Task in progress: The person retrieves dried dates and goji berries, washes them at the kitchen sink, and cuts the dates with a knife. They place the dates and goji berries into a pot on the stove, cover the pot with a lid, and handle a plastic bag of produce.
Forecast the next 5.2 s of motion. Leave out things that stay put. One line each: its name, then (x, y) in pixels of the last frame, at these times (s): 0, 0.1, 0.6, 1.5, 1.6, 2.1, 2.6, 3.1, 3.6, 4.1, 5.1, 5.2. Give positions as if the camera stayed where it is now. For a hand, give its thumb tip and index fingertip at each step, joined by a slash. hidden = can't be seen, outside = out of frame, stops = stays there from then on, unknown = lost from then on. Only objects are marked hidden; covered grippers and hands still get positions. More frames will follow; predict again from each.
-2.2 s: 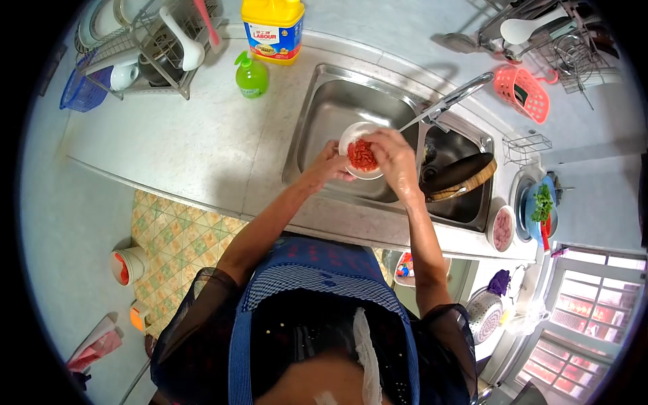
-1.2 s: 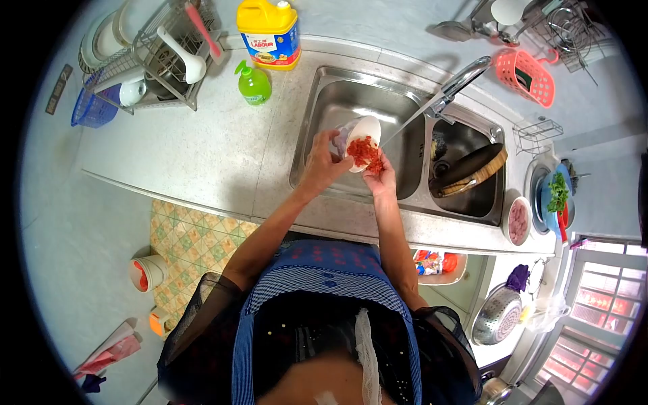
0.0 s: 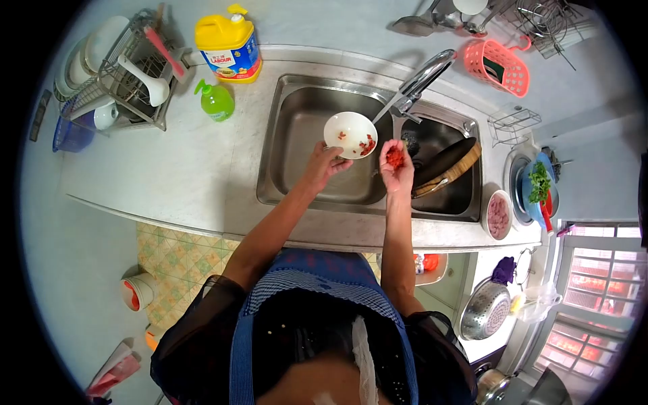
small white bowl: (350, 135) (357, 135) (367, 116) (328, 154) (321, 155) (311, 155) (316, 148) (320, 144) (334, 145) (332, 143) (327, 147) (326, 148)
red goji berries: (394, 157) (395, 143) (366, 125) (323, 161) (320, 164) (309, 163) (308, 159) (318, 149) (332, 148) (327, 144) (322, 155) (316, 154)
left hand: (341, 148)/(336, 140) (348, 146)/(342, 139) (362, 128)/(356, 121) (316, 165)/(314, 153) (311, 169)/(308, 156) (299, 170)/(298, 155) (303, 165)/(301, 150) (309, 158)/(306, 145) (321, 157)/(318, 145) (324, 156)/(322, 143) (315, 161)/(314, 147) (314, 163)/(313, 148)
right hand: (406, 148)/(401, 143) (404, 130)/(394, 127) (363, 115)/(362, 110) (336, 164)/(323, 147) (321, 160)/(316, 148) (316, 159)/(302, 148) (314, 160)/(302, 149) (375, 84)/(364, 97) (375, 94)/(339, 98) (333, 135)/(329, 100) (329, 152)/(320, 137) (327, 157)/(317, 145)

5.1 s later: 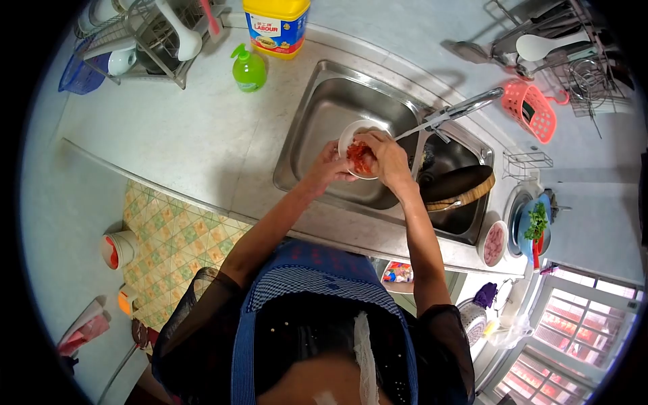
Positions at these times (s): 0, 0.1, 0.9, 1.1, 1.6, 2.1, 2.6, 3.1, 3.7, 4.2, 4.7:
small white bowl: (363, 149) (363, 149) (348, 153) (344, 152) (346, 150) (353, 151) (366, 153) (379, 157) (389, 148) (405, 133) (410, 128)
red goji berries: (358, 156) (352, 153) (346, 157) (345, 158) (347, 156) (354, 157) (364, 163) (375, 169) (425, 166) (398, 138) (407, 137)
left hand: (351, 160)/(349, 144) (350, 162)/(347, 145) (334, 166)/(328, 146) (332, 166)/(323, 143) (333, 165)/(323, 141) (341, 166)/(330, 139) (355, 172)/(346, 139) (366, 176)/(360, 143) (377, 159)/(375, 148) (394, 142)/(389, 133) (402, 137)/(396, 127)
right hand: (366, 155)/(362, 138) (362, 158)/(354, 144) (383, 156)/(373, 150) (374, 158)/(368, 155) (368, 157)/(359, 145) (374, 162)/(366, 149) (377, 163)/(370, 153) (383, 165)/(373, 155) (437, 155)/(430, 150) (399, 127)/(398, 124) (406, 124)/(404, 120)

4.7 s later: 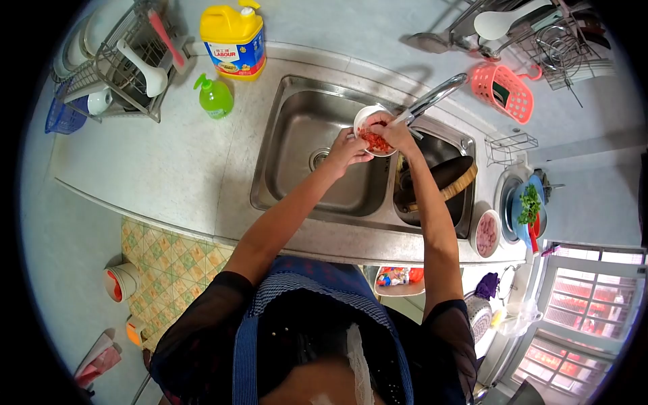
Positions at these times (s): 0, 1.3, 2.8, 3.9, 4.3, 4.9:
small white bowl: (376, 131) (328, 157) (335, 172) (329, 173) (327, 171) (332, 168)
red goji berries: (375, 141) (320, 160) (328, 181) (329, 177) (327, 176) (335, 174)
left hand: (368, 142)/(362, 132) (316, 173)/(314, 157) (323, 185)/(321, 167) (316, 187)/(310, 166) (315, 186)/(305, 163) (321, 185)/(310, 159)
right hand: (372, 127)/(370, 124) (333, 170)/(324, 154) (328, 178)/(322, 161) (365, 179)/(353, 172) (356, 177)/(347, 169) (357, 178)/(347, 169)

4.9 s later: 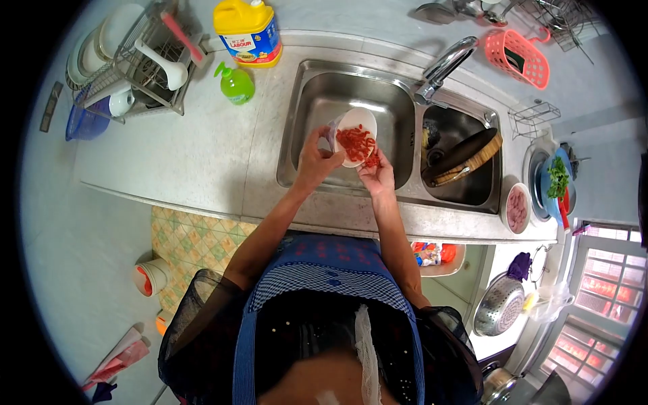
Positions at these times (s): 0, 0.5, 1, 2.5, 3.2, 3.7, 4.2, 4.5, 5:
small white bowl: (353, 137) (362, 135) (373, 136) (390, 155) (396, 176) (433, 219) (494, 304) (504, 335) (512, 325)
red goji berries: (357, 145) (370, 154) (373, 158) (413, 154) (392, 180) (426, 221) (492, 307) (503, 336) (510, 325)
left hand: (344, 153)/(331, 130) (353, 155)/(341, 123) (361, 158)/(353, 124) (381, 167)/(374, 154) (380, 186)/(379, 169) (417, 226)/(419, 212) (487, 306)/(491, 291) (504, 339)/(505, 325) (499, 313)/(500, 305)
right hand: (381, 150)/(370, 141) (382, 149)/(371, 139) (384, 151)/(372, 141) (420, 143)/(412, 140) (406, 180)/(410, 161) (440, 235)/(444, 231) (510, 326)/(512, 320) (504, 343)/(502, 336) (507, 331)/(506, 329)

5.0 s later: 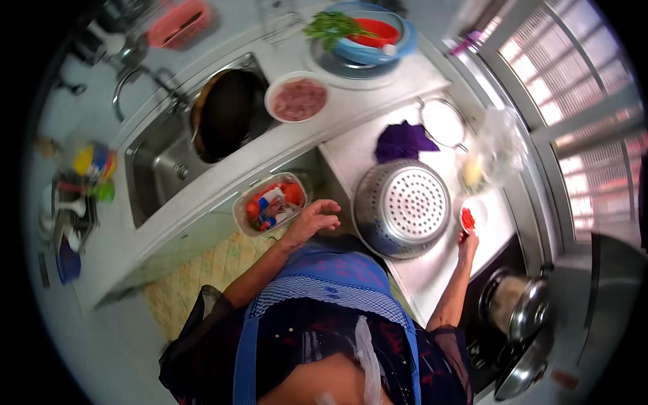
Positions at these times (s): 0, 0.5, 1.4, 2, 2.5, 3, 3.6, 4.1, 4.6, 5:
chrome faucet handle: (161, 111) (161, 111) (161, 111) (161, 111) (161, 111) (161, 111) (161, 111) (171, 109) (181, 105) (181, 105)
left hand: (334, 218)/(337, 206) (266, 209)/(272, 207) (128, 207)/(129, 219) (125, 153)/(130, 150) (133, 133)/(144, 127) (148, 140)/(152, 135) (145, 144)/(151, 143) (157, 153)/(158, 154) (116, 151)/(114, 158) (164, 181)/(163, 177)
right hand: (469, 227)/(466, 225) (483, 224)/(483, 216) (162, 116)/(161, 108) (138, 121)/(139, 126) (137, 137)/(147, 127) (136, 158)/(142, 148) (152, 148)/(153, 150) (171, 105)/(174, 109) (120, 131)/(124, 120) (205, 171)/(196, 158)

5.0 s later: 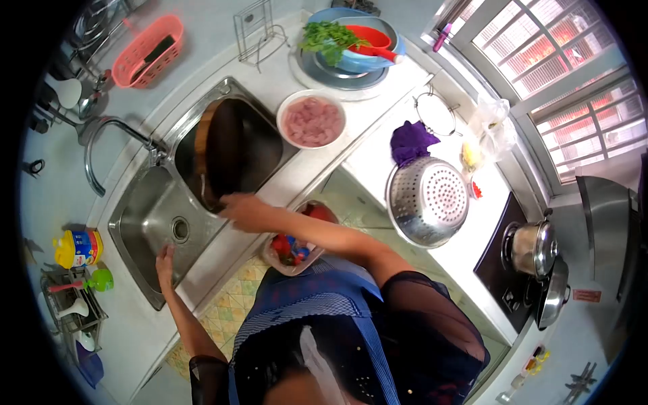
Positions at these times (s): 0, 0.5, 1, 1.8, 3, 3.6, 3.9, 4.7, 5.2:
purple cloth: (412, 142) (407, 141) (428, 107) (348, 193) (404, 239) (403, 147) stops
clear plastic bag of produce: (488, 136) (488, 136) (488, 136) (488, 136) (488, 136) (488, 136) (488, 135) (506, 132) (546, 142)
left hand: (172, 249)/(167, 244) (179, 269)/(166, 263) (176, 251)/(165, 245) (351, 165)/(367, 153) (418, 278)/(445, 245) (478, 142)/(473, 108) (510, 119)/(499, 93) (514, 95)/(509, 97) (577, 136)/(571, 124)
right hand: (236, 226)/(220, 215) (400, 145)/(401, 123) (436, 109)/(438, 96) (355, 212)/(354, 172) (376, 224)/(372, 204) (503, 145)/(505, 129) (509, 139)/(509, 131) (546, 116)/(545, 118) (612, 148)/(607, 127)

